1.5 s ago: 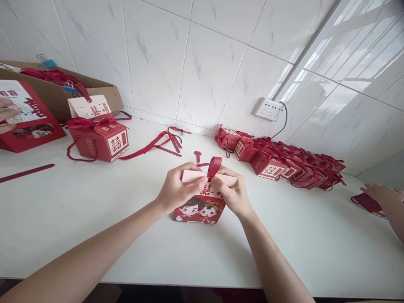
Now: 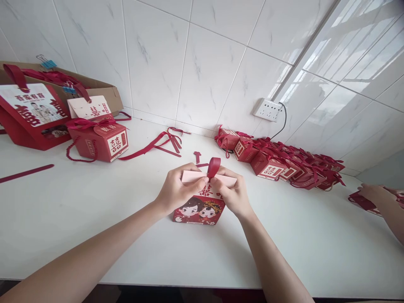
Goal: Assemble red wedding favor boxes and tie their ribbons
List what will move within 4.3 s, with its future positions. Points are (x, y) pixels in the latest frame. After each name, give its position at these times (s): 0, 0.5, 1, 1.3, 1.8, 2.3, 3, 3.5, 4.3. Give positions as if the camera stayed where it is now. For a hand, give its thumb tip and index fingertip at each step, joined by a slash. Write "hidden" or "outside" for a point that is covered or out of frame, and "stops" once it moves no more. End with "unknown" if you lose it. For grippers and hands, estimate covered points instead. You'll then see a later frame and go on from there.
left hand: (207, 179)/(200, 184) (207, 179)/(202, 184) (208, 179)/(202, 184) (207, 179)/(201, 183) (207, 179)/(201, 184) (207, 179)/(202, 183) (206, 179)/(202, 184) (207, 179)/(200, 184) (198, 191)/(194, 180)

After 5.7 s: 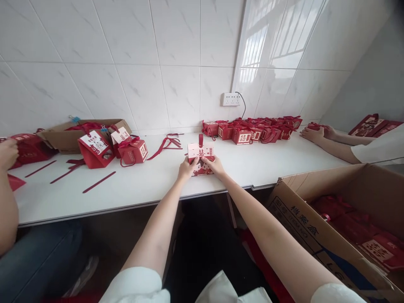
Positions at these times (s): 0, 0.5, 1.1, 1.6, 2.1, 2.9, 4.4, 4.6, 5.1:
left hand: (197, 157)/(194, 158) (196, 155)/(195, 158) (197, 154)/(194, 158) (197, 153)/(194, 157) (197, 155)/(195, 159) (196, 160)/(189, 151) (196, 145)/(192, 151) stops
right hand: (201, 158)/(203, 156) (205, 156)/(203, 156) (244, 248)/(244, 225) (252, 263)/(245, 251) (239, 248)/(235, 232) (219, 209)/(216, 201) (200, 143)/(200, 147) stops

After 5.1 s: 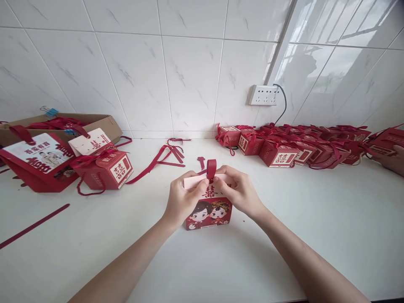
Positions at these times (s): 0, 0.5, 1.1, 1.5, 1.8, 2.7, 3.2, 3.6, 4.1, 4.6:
red favor box with cartoon couple and loop handle: (209, 202) (209, 201) (209, 201) (209, 202) (209, 202) (209, 202) (209, 202) (209, 202) (207, 204) (211, 220)
left hand: (208, 180)/(196, 192) (208, 180)/(197, 192) (209, 181)/(204, 190) (210, 183)/(207, 184) (209, 181)/(208, 184) (210, 181)/(209, 185) (209, 181)/(208, 184) (209, 182)/(207, 186) (211, 181)/(211, 184) (215, 192)/(214, 192)
right hand: (214, 178)/(216, 184) (212, 178)/(215, 185) (214, 179)/(216, 184) (215, 178)/(214, 183) (214, 180)/(213, 183) (216, 180)/(214, 183) (219, 179)/(215, 184) (217, 177)/(214, 183) (216, 179)/(215, 182) (222, 192)/(221, 196)

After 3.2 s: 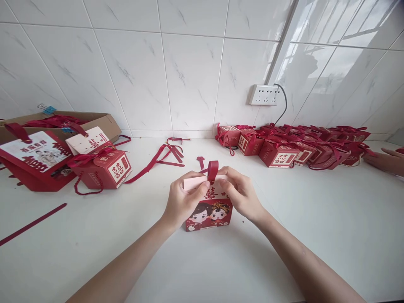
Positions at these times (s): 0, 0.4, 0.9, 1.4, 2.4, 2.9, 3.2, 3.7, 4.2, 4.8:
red favor box with cartoon couple and loop handle: (209, 203) (209, 203) (207, 205) (210, 222) hidden hidden hidden hidden hidden hidden
left hand: (209, 182)/(208, 185) (209, 182)/(207, 186) (210, 181)/(210, 184) (215, 192)/(214, 193) unknown
right hand: (219, 179)/(215, 184) (217, 178)/(214, 184) (216, 179)/(215, 182) (222, 193)/(221, 196) unknown

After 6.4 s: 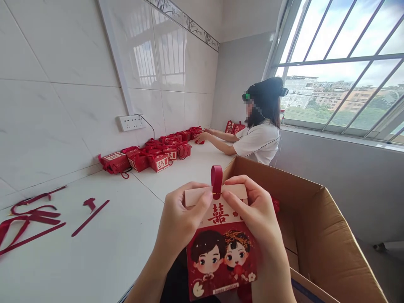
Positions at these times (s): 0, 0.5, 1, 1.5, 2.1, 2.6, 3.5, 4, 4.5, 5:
red favor box with cartoon couple and loop handle: (220, 241) (221, 246) (221, 243) (220, 243) (219, 247) (224, 245) (225, 242) (227, 246) (294, 229) (254, 219)
left hand: (216, 192)/(215, 196) (219, 194)/(219, 195) (220, 195)/(219, 197) (219, 194)/(219, 195) (217, 197)/(216, 201) (224, 197)/(222, 204) (225, 192)/(221, 201) (238, 232)/(226, 238) (225, 197)/(223, 192) (216, 205)/(216, 203)
right hand: (221, 189)/(225, 187) (223, 193)/(228, 194) (224, 192)/(231, 193) (223, 191)/(230, 194) (223, 194)/(230, 197) (231, 193)/(238, 195) (231, 189)/(236, 192) (230, 242)/(223, 229) (306, 219)/(306, 223) (256, 212)/(257, 214)

